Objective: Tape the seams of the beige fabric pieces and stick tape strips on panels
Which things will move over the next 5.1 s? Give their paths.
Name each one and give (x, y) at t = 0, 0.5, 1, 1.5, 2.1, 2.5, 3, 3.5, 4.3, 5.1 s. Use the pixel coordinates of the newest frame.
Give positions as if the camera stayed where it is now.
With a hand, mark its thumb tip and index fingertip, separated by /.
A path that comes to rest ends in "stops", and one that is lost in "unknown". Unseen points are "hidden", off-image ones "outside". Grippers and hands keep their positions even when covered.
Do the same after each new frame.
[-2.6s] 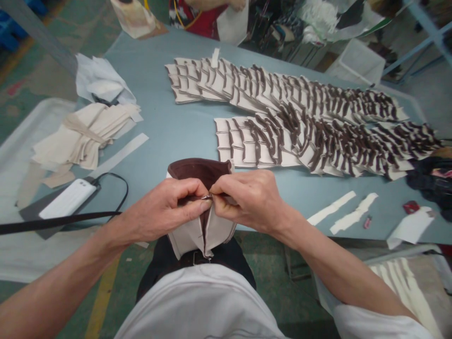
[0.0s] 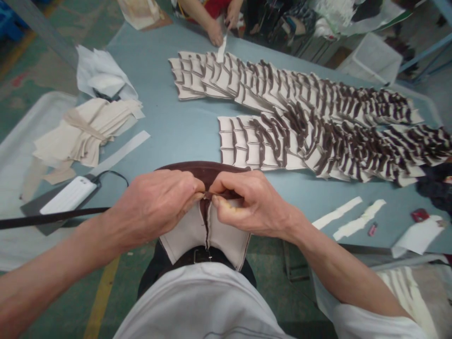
beige fabric piece with brown lining: (205, 217) (205, 210) (200, 220) (207, 231) (209, 221) (219, 226) (218, 222) (216, 227) (211, 216) (205, 220)
left hand: (195, 194)/(193, 204) (202, 204)/(192, 210) (195, 211)/(176, 229) (190, 217)/(165, 241) (185, 198)/(183, 201) (209, 208)/(209, 212) (205, 196)/(207, 207) (205, 199)/(204, 211) (199, 198)/(198, 205) (197, 197)/(193, 206)
right hand: (222, 199)/(218, 206) (216, 201)/(213, 210) (216, 214)/(219, 211) (226, 203)/(242, 207) (214, 225)/(239, 219) (212, 219)/(226, 218) (221, 201)/(230, 208) (214, 203)/(232, 208) (217, 192)/(216, 200) (216, 195)/(210, 196)

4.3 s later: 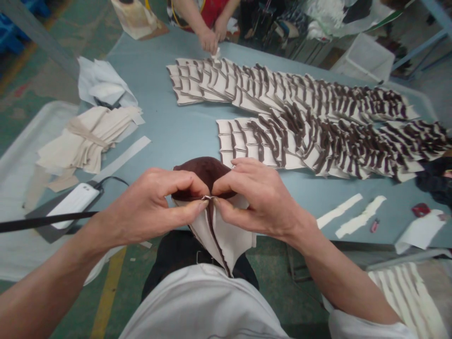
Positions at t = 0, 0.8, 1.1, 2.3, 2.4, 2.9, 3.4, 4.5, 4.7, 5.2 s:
beige fabric piece with brown lining: (215, 217) (208, 221) (212, 220) (215, 226) (215, 227) (214, 227) (211, 230) (211, 234) (212, 236) (208, 234)
left hand: (202, 199)/(201, 207) (200, 199)/(196, 207) (199, 196)/(196, 201) (193, 200)/(198, 203) (191, 200)/(196, 204) (186, 196)/(189, 203) (194, 208)/(186, 211) (189, 211)/(186, 214) (188, 210)/(187, 215) (187, 207)/(187, 219)
right hand: (220, 193)/(218, 201) (218, 196)/(213, 197) (213, 198)/(212, 201) (212, 203)/(213, 209) (211, 203)/(211, 209) (209, 204)/(216, 210) (208, 208)/(212, 214) (206, 211)/(208, 216) (204, 209)/(211, 216) (210, 209)/(213, 217)

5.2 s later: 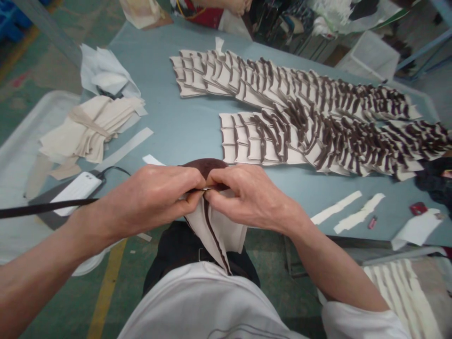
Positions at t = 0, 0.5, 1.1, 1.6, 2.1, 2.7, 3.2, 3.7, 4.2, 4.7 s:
beige fabric piece with brown lining: (212, 217) (214, 212) (222, 218) (215, 218) (213, 206) (218, 213) (215, 209) (212, 215) (215, 208) (211, 208)
left hand: (192, 190)/(191, 202) (192, 198)/(208, 198) (194, 190)/(204, 185) (208, 196)/(204, 204) unknown
right hand: (215, 193)/(217, 201) (214, 192)/(216, 199) (226, 199)/(227, 204) (220, 195)/(218, 202) (219, 193)/(217, 198) (210, 194)/(222, 202) (199, 191)/(235, 201) (219, 166)/(231, 191) (219, 163)/(225, 185) (245, 152)/(239, 169)

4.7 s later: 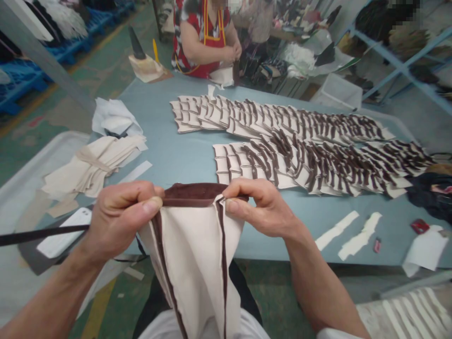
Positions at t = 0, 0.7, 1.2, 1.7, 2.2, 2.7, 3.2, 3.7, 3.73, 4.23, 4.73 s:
beige fabric piece with brown lining: (198, 254) (205, 238) (202, 240) (197, 243) (199, 242) (199, 252) (200, 252) (198, 254) (198, 254) (199, 250) (196, 256)
left hand: (161, 196)/(140, 223) (207, 219)/(203, 219) (195, 223)/(194, 232) (191, 232)/(193, 242) (189, 220)/(195, 224) (192, 223)/(185, 229) (201, 240)/(183, 242) (194, 233)/(190, 242) (195, 233)/(191, 243) (194, 234)/(188, 247) (194, 240)/(186, 251)
right hand: (224, 203)/(225, 211) (210, 210)/(216, 216) (203, 225)/(210, 222) (207, 228)/(209, 232) (205, 221)/(209, 227) (192, 227)/(209, 230) (194, 239)/(211, 238) (205, 229)/(205, 231) (205, 228)/(206, 232) (206, 230)/(211, 241) (207, 230)/(207, 238)

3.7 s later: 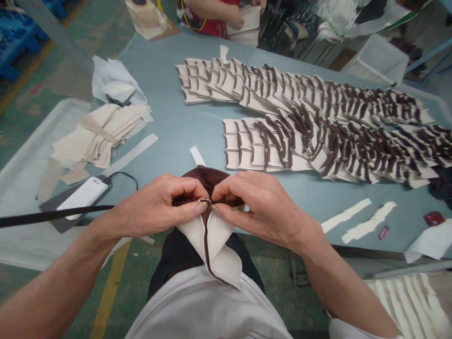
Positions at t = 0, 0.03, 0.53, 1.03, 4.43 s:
beige fabric piece with brown lining: (210, 226) (210, 226) (212, 222) (207, 228) (249, 200)
bundle of white tape strips: (346, 215) (346, 215) (346, 215) (346, 215) (333, 213)
left hand: (206, 205)/(201, 214) (206, 205)/(202, 215) (206, 206)/(199, 218) (205, 212)/(197, 222) (263, 198)/(257, 188)
right hand: (218, 202)/(217, 204) (218, 201)/(218, 205) (219, 202)/(223, 214) (219, 204)/(219, 211) (290, 213)/(288, 214)

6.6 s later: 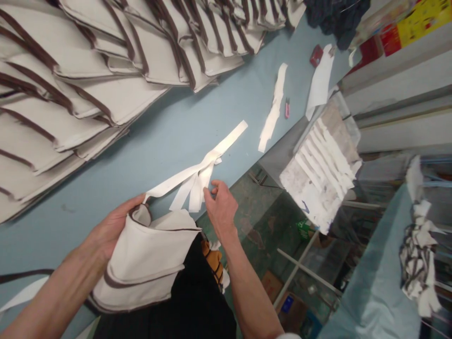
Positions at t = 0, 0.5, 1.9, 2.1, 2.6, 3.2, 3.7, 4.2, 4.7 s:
beige fabric piece with brown lining: (145, 259) (144, 259) (141, 253) (140, 253) (138, 258) (131, 263) stops
bundle of white tape strips: (208, 165) (201, 166) (200, 160) (198, 160) (198, 162) (192, 172) (197, 167) stops
single white tape strip: hidden hidden hidden hidden hidden (200, 179) (214, 162) (231, 127) (231, 128)
left hand: (151, 202)/(150, 206) (163, 208)/(159, 209) (185, 197)/(184, 191) (186, 195)/(183, 206) (180, 205)/(187, 203) (163, 214)/(173, 206) (184, 208)/(189, 196) stops
right hand: (207, 190)/(211, 184) (203, 193)/(205, 186) (193, 188)/(200, 203) (192, 191)/(193, 201) (193, 192)/(191, 200) (196, 195)/(197, 198) (214, 176)/(214, 180) (247, 111)/(250, 116) (255, 91)/(257, 94)

